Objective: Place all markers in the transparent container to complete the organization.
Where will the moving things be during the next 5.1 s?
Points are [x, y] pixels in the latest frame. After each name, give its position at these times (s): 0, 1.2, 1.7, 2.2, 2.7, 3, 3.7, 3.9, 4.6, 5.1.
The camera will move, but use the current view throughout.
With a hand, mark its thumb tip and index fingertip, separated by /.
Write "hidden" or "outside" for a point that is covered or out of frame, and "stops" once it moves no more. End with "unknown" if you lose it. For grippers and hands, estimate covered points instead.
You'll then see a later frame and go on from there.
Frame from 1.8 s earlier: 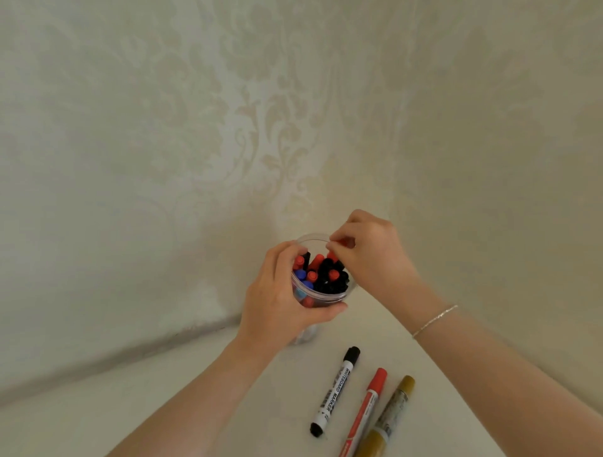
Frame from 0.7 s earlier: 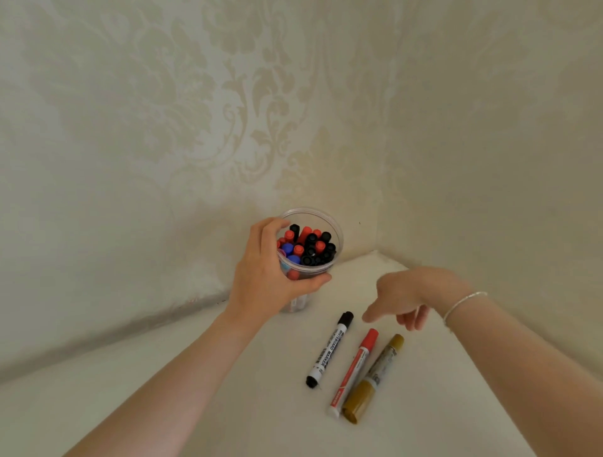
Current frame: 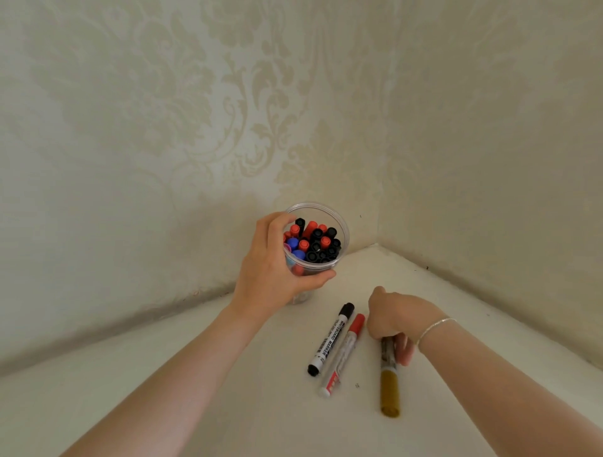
gold marker: [389, 367] [319, 177] [304, 183] [305, 203] [293, 209] [292, 213] [290, 224] stops
black-capped white marker: [331, 339] [331, 339] [331, 339] [331, 339] [331, 339] [331, 339] [331, 339] [327, 336] [387, 153] [314, 193]
left hand: [334, 275]/[296, 215] [337, 263]/[290, 189] [333, 260]/[283, 191] [339, 263]/[289, 188] [341, 260]/[293, 188] [345, 263]/[301, 192] [331, 271]/[291, 236] [334, 277]/[296, 237] [335, 275]/[301, 225] [335, 279]/[295, 205]
right hand: [380, 325]/[382, 309] [298, 200]/[301, 208] [294, 181]/[303, 183] [296, 211]/[296, 212] [293, 202]/[291, 209] [298, 211]/[299, 217] [350, 303]/[337, 292] [346, 307]/[334, 303] [417, 139]/[428, 130] [321, 184]/[321, 170]

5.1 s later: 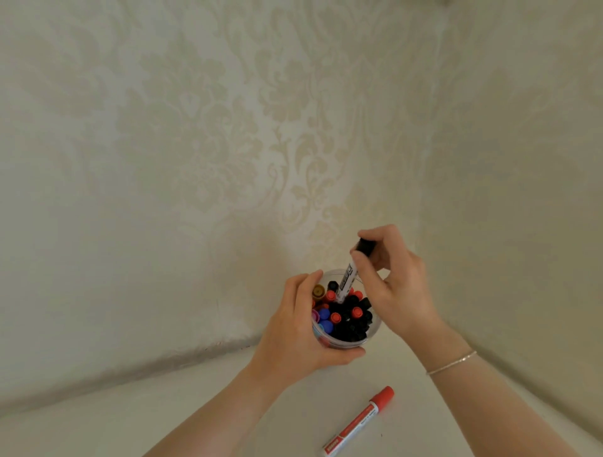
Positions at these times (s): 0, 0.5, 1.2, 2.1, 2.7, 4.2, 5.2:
black-capped white marker: [351, 272] [345, 255] [357, 260] [345, 255] [342, 273] hidden hidden
red-capped white marker: [358, 422] [358, 422] [358, 422] [358, 422] [358, 422] [405, 267] [347, 260]
left hand: [364, 354]/[328, 270] [359, 338]/[328, 268] [340, 347]/[345, 288] [347, 342]/[332, 289] [354, 349]/[338, 301] [353, 344]/[340, 287] [352, 332]/[331, 297]
right hand: [355, 254]/[357, 241] [351, 231]/[354, 221] [370, 239]/[373, 223] [359, 237]/[359, 224] [346, 266]/[346, 266] [410, 245]/[415, 242] [352, 238]/[343, 227]

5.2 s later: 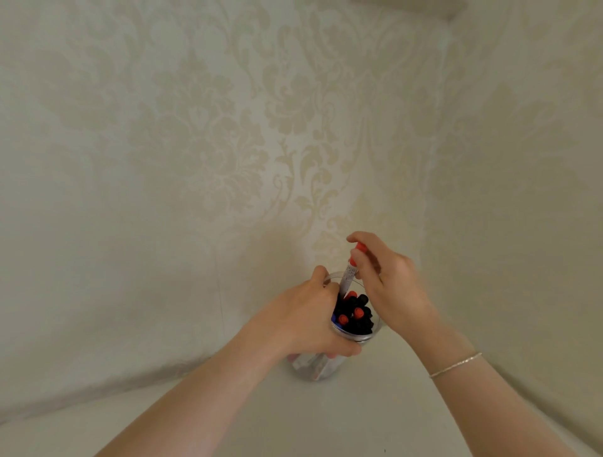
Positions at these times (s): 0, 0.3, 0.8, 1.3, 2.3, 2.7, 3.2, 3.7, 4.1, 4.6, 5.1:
transparent marker container: [339, 326] [335, 326] [338, 335] [327, 325] [335, 338] [333, 331] [334, 329] [340, 330] [339, 329] [349, 339] [348, 352]
red-capped white marker: [351, 272] [349, 270] [361, 291] [350, 289] [335, 299] [324, 292] [322, 286] [333, 283] [324, 283] [354, 288] [390, 309]
left hand: [356, 345]/[334, 309] [346, 350]/[326, 307] [342, 380]/[341, 265] [353, 377]/[307, 297] [340, 391]/[319, 302] [343, 381]/[324, 295] [345, 379]/[326, 294] [346, 381]/[329, 293] [349, 377]/[331, 293] [353, 391]/[334, 300] [349, 401]/[333, 312]
right hand: [356, 250]/[346, 239] [352, 251]/[352, 251] [366, 278]/[362, 278] [365, 284]/[356, 273] [354, 285]/[346, 279] [333, 282]/[332, 283] [322, 272]/[323, 275] [339, 274]/[335, 277] [322, 273]/[322, 278] [361, 268]/[360, 274] [403, 291]/[396, 300]

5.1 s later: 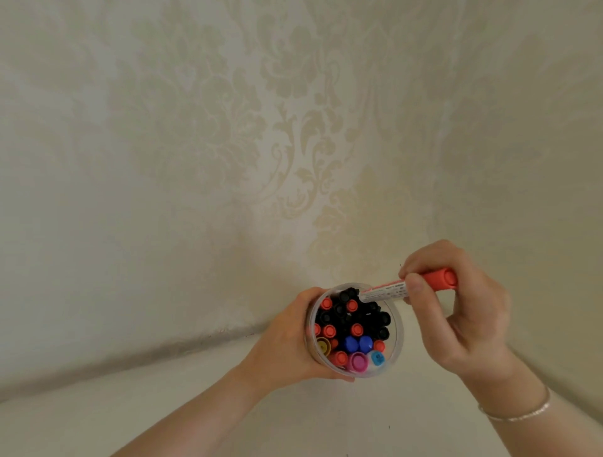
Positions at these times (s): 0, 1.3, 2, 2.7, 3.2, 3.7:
transparent marker container: [352, 331] [353, 331] [345, 323] [339, 298] stops
red-capped white marker: [405, 286] [360, 293] [361, 321] [331, 311] [331, 320] hidden
left hand: [354, 380]/[337, 290] [352, 378]/[336, 284] [346, 375]/[334, 279] [345, 348]/[330, 268] stops
right hand: [417, 267]/[407, 277] [368, 282]/[361, 278] [367, 292]/[362, 302] [325, 300]/[319, 316] [331, 316]/[321, 323] [331, 315]/[329, 312]

